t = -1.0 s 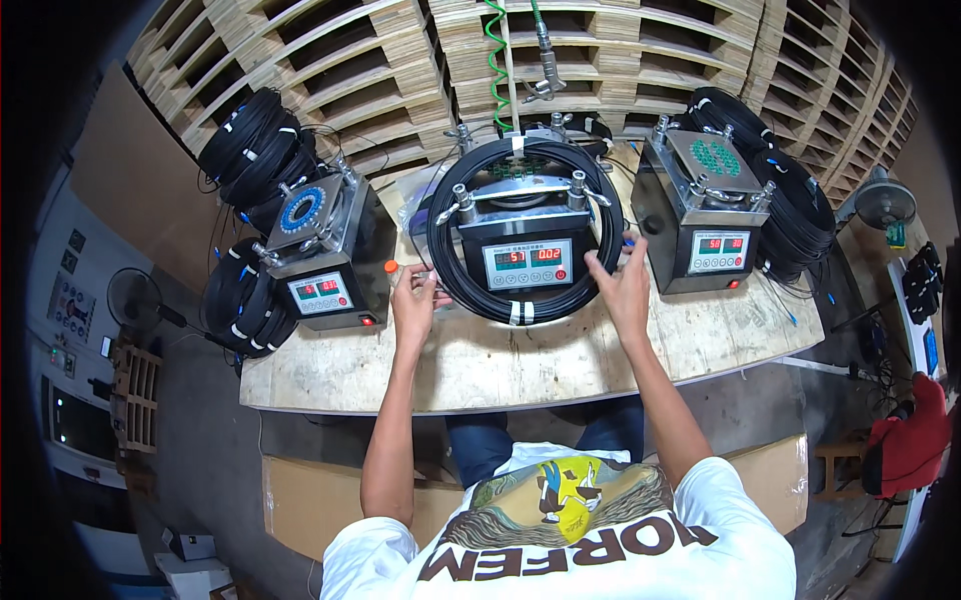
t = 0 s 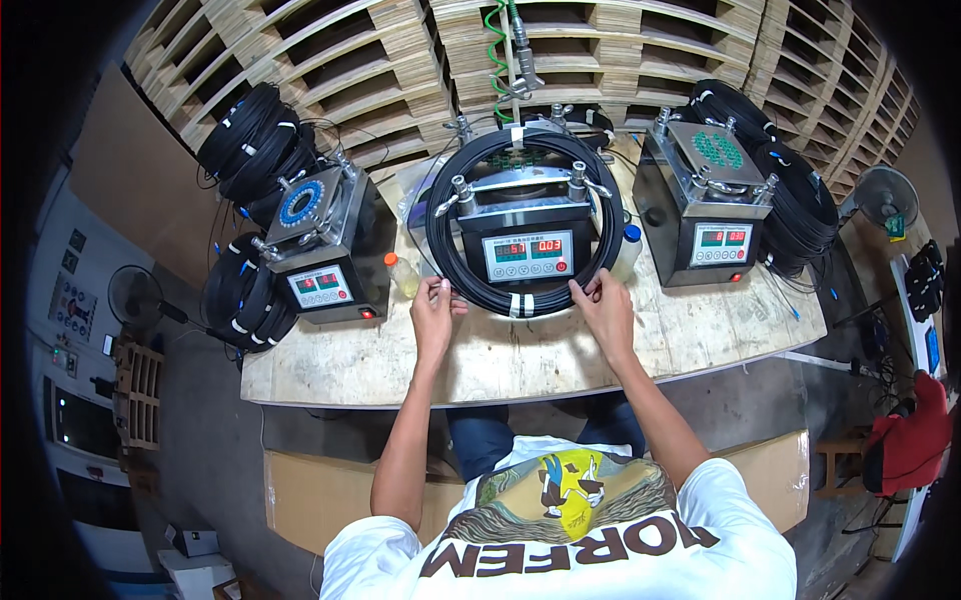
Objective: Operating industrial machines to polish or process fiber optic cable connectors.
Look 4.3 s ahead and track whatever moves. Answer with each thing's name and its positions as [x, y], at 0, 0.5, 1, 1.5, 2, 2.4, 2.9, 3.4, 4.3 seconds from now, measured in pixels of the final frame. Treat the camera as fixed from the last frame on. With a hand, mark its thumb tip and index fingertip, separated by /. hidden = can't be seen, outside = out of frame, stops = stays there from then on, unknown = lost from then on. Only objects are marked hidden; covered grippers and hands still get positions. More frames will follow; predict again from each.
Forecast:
left hand: [445, 279]/[444, 279] [449, 282]/[452, 286] [448, 284]/[441, 274] [446, 277]/[439, 267] [447, 280]/[443, 279] [432, 268]/[422, 259] [446, 216]/[436, 213] [421, 148]/[424, 150] [458, 122]/[456, 134]
right hand: [579, 282]/[599, 289] [569, 297]/[579, 308] [567, 298]/[573, 314] [560, 305]/[563, 320] [564, 306]/[561, 319] [574, 288]/[577, 315] [606, 191]/[613, 193] [601, 115]/[600, 122] [569, 94]/[568, 110]

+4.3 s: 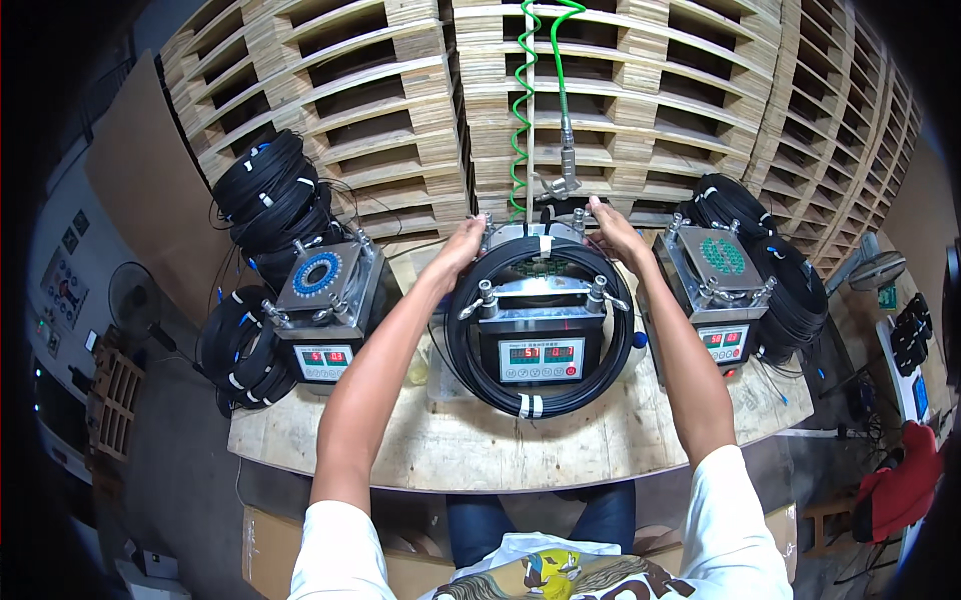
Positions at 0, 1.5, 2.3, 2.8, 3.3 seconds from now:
left hand: [486, 216]/[480, 225] [484, 235]/[478, 212] [495, 214]/[480, 221] stops

